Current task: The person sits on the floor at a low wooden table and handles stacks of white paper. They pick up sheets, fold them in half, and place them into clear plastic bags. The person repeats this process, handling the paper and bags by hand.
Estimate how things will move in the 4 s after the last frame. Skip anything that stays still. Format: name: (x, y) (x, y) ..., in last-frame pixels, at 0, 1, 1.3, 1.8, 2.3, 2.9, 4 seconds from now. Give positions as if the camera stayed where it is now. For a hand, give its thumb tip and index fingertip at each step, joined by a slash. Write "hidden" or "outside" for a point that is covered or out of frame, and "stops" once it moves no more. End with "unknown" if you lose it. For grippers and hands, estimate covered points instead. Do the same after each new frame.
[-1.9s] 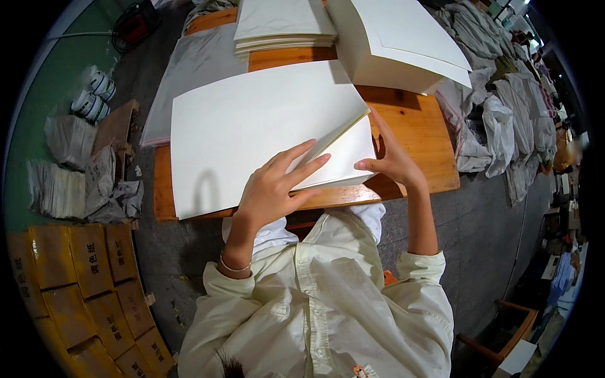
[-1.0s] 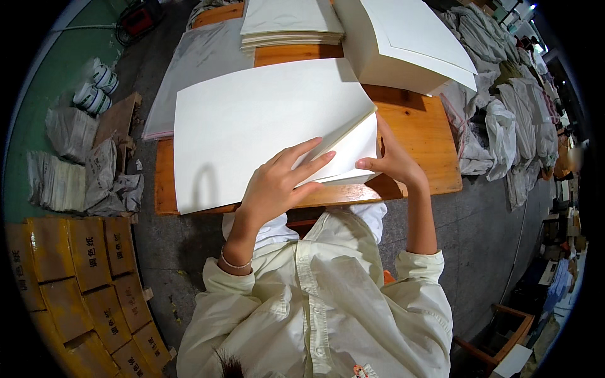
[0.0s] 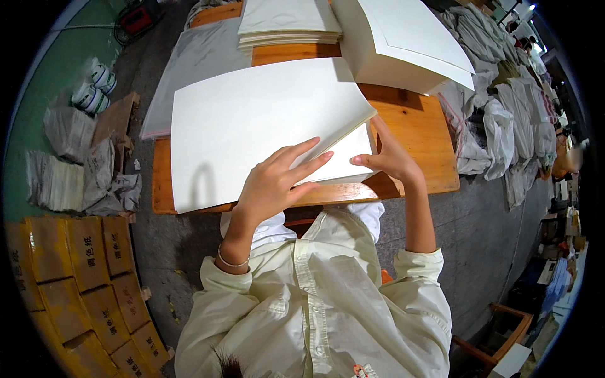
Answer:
left hand: (315, 187)/(329, 156) (299, 165)/(327, 145) (302, 166)/(329, 151) (316, 181)/(331, 154) (311, 173)/(332, 152) (306, 171)/(331, 155) (318, 190)/(334, 155)

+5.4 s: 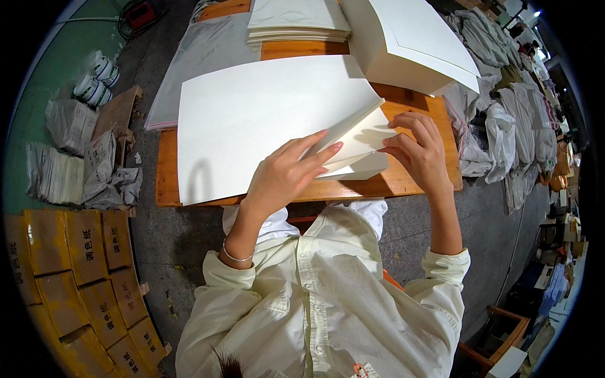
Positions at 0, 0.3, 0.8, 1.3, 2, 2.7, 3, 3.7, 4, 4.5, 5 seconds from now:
sheaf of white paper: (275, 119) (273, 120) (271, 129) (276, 56) (302, 65) (298, 69) (347, 112) (357, 139) (354, 141) stops
clear plastic bag: (206, 52) (206, 52) (206, 52) (206, 52) (206, 52) (206, 52) (206, 52) (204, 51) (201, 54) (201, 54) (191, 43)
left hand: (320, 170)/(339, 145) (307, 158)/(336, 137) (316, 200)/(338, 171) (106, 96)/(124, 74) (184, 101)/(186, 83) (192, 98)/(191, 79) (175, 96)/(159, 98) (182, 86)/(179, 90) (181, 79)/(180, 89) (173, 58)/(169, 64) (111, 16)/(129, 10)
right hand: (387, 151)/(392, 138) (439, 123)/(411, 118) (354, 104)/(348, 102) (475, 89)/(468, 70) (413, 95)/(408, 75) (411, 112)/(411, 104) (429, 149)/(428, 136) (430, 183)/(429, 173) (428, 184)/(425, 174) (427, 182)/(423, 173) (427, 188)/(422, 177)

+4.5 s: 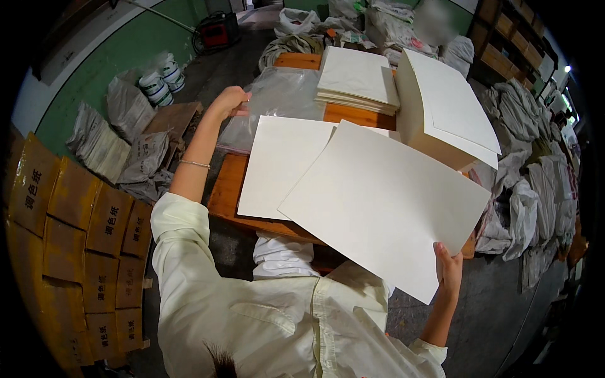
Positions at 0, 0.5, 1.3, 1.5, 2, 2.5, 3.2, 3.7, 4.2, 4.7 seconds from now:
sheaf of white paper: (386, 203) (387, 208) (400, 279) (394, 286) (387, 291) (388, 297) (393, 269) (394, 248) (393, 251) (378, 242)
clear plastic bag: (276, 98) (281, 91) (314, 175) (316, 175) (313, 173) (315, 170) (323, 171) (316, 167) (314, 167) (301, 170)
left hand: (251, 93)/(246, 97) (218, 38)/(233, 41) (259, 214)/(247, 212) (302, 217)/(296, 195) (303, 220)/(303, 199) (310, 216)/(305, 201) (311, 212)/(314, 202) (302, 223)/(317, 205) (294, 231)/(316, 211) (278, 242)/(277, 242)
right hand: (440, 245)/(438, 238) (440, 252)/(438, 243) (461, 306)/(456, 296) (458, 309)/(453, 299) (461, 305)/(457, 294) (463, 310)/(459, 304) (461, 297)/(457, 291) (453, 292)/(450, 286) (449, 295)/(444, 290) (433, 291)/(432, 285)

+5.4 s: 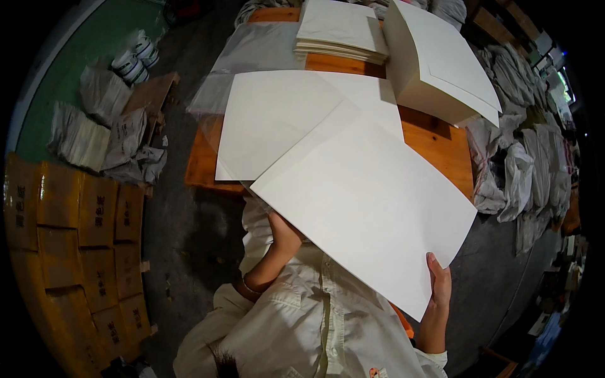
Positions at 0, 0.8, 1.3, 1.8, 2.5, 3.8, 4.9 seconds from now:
sheaf of white paper: (364, 201) (353, 202) (348, 205) (353, 205) (369, 211) (384, 204) (367, 185)
clear plastic bag: (268, 137) (259, 148) (255, 157) (259, 164) (269, 176) (315, 144) (325, 137)
left hand: (306, 207)/(300, 201) (323, 220)/(317, 204) (331, 222)/(327, 206) (334, 226)/(331, 210) (337, 227)/(336, 212) (368, 218)/(371, 206) (369, 237)/(369, 220)
right hand: (431, 254)/(427, 246) (426, 251)/(422, 241) (430, 251)/(425, 244) (432, 249)/(429, 239) (448, 248)/(446, 236) (449, 278)/(444, 262) (428, 266)/(424, 250)

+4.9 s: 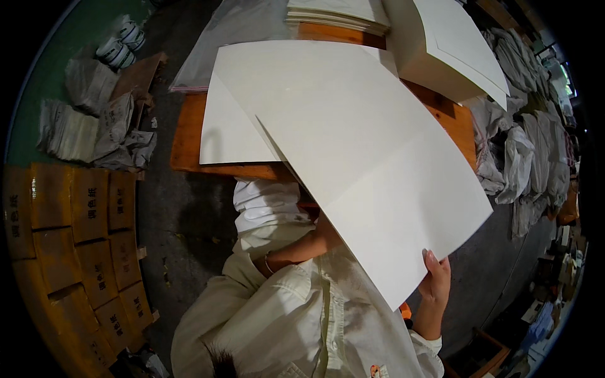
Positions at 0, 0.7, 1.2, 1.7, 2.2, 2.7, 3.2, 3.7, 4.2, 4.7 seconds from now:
sheaf of white paper: (367, 165) (328, 132) (322, 102) (323, 99) (323, 99) (323, 99) (323, 99) (323, 99) (320, 99) (325, 99)
clear plastic bag: (320, 112) (325, 130) (327, 109) (326, 105) (328, 106) (325, 112) (319, 111) (320, 107) (319, 106) (324, 106)
left hand: (368, 219)/(368, 201) (353, 224)/(362, 220) (326, 215)/(337, 221) (269, 204)/(283, 206) (269, 202)/(281, 211) (250, 192)/(266, 202) (229, 195)/(232, 195) (255, 183)/(254, 166) (255, 184)/(252, 177) (251, 179)/(250, 175)
right hand: (430, 253)/(425, 235) (395, 203)/(386, 207) (360, 171)/(352, 175) (297, 204)/(297, 194) (283, 215)/(284, 203) (322, 241)/(322, 230) (485, 273)/(491, 272) (445, 179)/(453, 161) (397, 174)/(397, 167) (404, 177)/(404, 172)

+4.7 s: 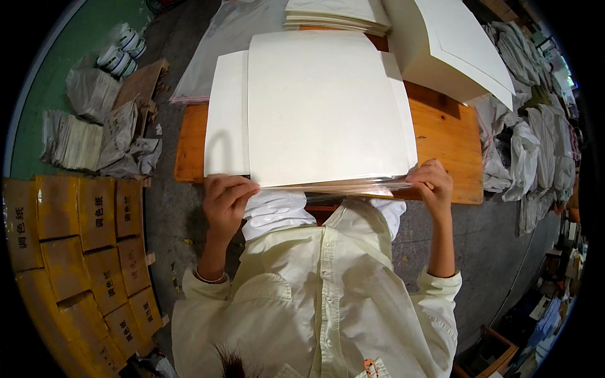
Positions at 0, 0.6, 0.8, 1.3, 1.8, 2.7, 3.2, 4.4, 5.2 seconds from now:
clear plastic bag: (326, 112) (335, 107) (334, 110) (335, 109) (335, 110) (335, 108) (335, 108) (339, 106) (340, 112)
left hand: (255, 190)/(254, 186) (258, 174)/(255, 172) (256, 182)/(253, 179) (259, 170)/(252, 167) (257, 166)/(242, 158) (348, 197)/(345, 158) (275, 163)/(260, 134) (372, 172)/(363, 123) (320, 165)/(318, 159)
right hand: (410, 182)/(409, 177) (413, 174)/(413, 173) (412, 184)/(411, 182) (405, 175)/(412, 170) (405, 171)/(426, 158) (382, 181)/(385, 151) (406, 173)/(412, 151) (412, 168)/(418, 168) (412, 203)/(416, 202)

